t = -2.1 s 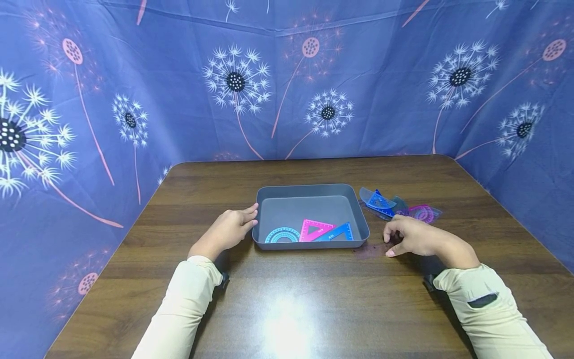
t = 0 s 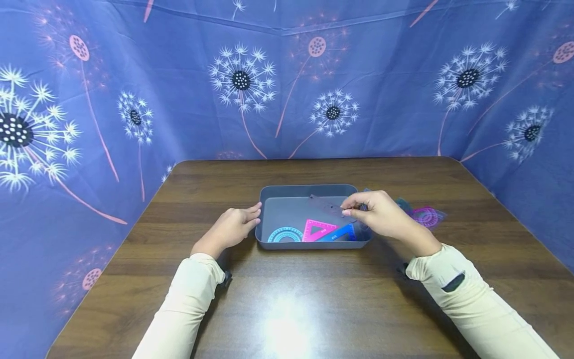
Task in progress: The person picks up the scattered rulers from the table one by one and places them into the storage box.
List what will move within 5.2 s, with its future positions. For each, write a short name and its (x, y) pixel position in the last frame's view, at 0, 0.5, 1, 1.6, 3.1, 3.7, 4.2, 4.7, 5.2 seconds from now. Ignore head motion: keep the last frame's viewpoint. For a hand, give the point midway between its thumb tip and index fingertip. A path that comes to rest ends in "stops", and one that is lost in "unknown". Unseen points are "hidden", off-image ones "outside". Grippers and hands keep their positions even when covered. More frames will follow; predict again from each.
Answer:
translucent pink straight ruler: (334, 208) (323, 237) (319, 238) (319, 240) (322, 239) (327, 239) stops
right hand: (349, 213) (341, 236) (334, 240) (337, 245) (339, 234) (375, 215) (403, 210) (422, 216) (429, 220)

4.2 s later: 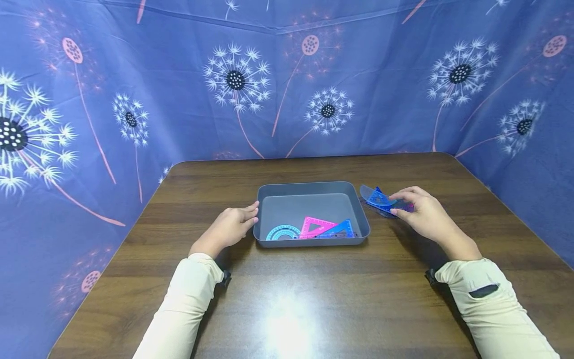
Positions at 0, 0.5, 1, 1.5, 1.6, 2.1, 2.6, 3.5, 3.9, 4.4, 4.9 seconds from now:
clear protractor: (422, 212) (419, 211) (420, 213) (420, 213) (420, 214) (417, 223) (420, 229) (422, 235) (426, 240) (417, 240) (400, 221)
right hand: (398, 206) (417, 211) (425, 215) (424, 218) (426, 218) (424, 224) (422, 226) (426, 234) (429, 234) (426, 229) (408, 206)

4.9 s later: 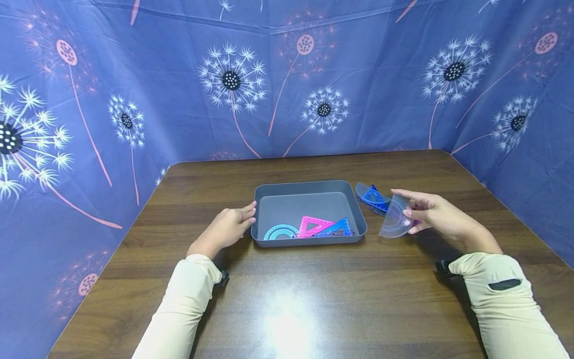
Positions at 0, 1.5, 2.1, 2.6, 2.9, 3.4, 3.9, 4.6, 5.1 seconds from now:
clear protractor: (396, 218) (344, 220) (329, 223) stops
right hand: (404, 204) (364, 212) (353, 229) (343, 233) (344, 237) (344, 236) (354, 225) (379, 207) (394, 209)

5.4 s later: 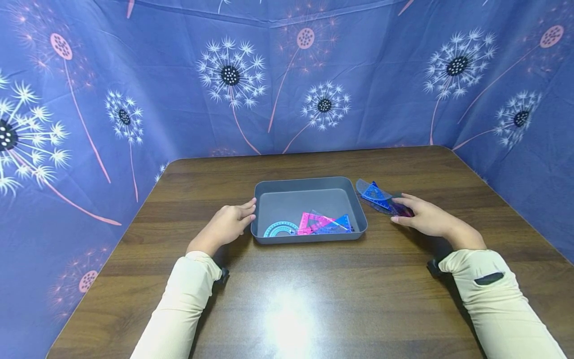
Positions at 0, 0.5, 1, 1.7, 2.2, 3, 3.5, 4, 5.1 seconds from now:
pink protractor: (404, 211) (407, 212) (406, 214) (409, 221) (414, 224) (422, 228) (406, 205) (365, 203) (336, 226)
right hand: (399, 210) (411, 213) (415, 218) (416, 225) (422, 226) (425, 215) (431, 190) (391, 195) (368, 223)

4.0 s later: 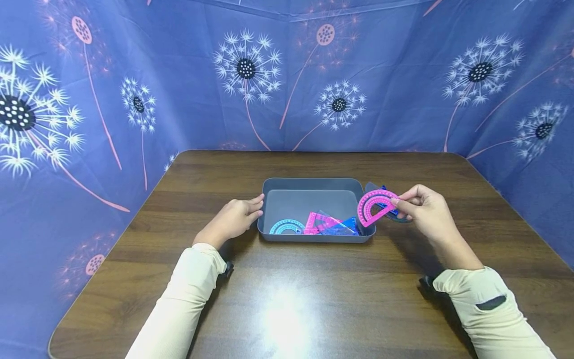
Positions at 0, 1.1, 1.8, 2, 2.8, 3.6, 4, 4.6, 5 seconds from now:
pink protractor: (377, 207) (345, 228) stops
translucent gray-teal protractor: (400, 214) (400, 214) (400, 214) (400, 214) (400, 214) (400, 214) (400, 214) (400, 214) (402, 202)
right hand: (404, 201) (379, 228) (377, 227) (381, 224) (384, 219) (381, 214) (392, 209) (407, 202) (409, 204)

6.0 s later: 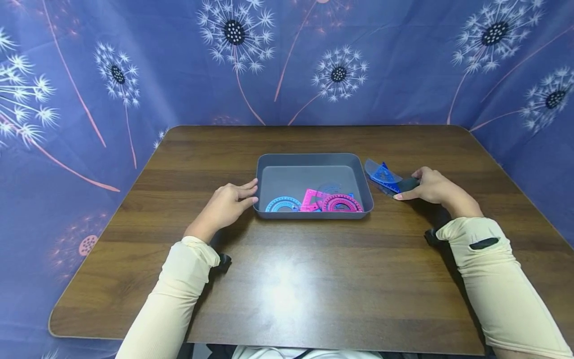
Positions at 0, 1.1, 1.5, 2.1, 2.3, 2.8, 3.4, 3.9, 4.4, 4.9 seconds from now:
translucent gray-teal protractor: (403, 185) (409, 181) (417, 175) (399, 163) (377, 174) (349, 201) (340, 201) (333, 206) stops
right hand: (415, 186) (439, 172) (448, 165) (433, 157) (410, 165) (373, 188) (364, 205) (353, 212) stops

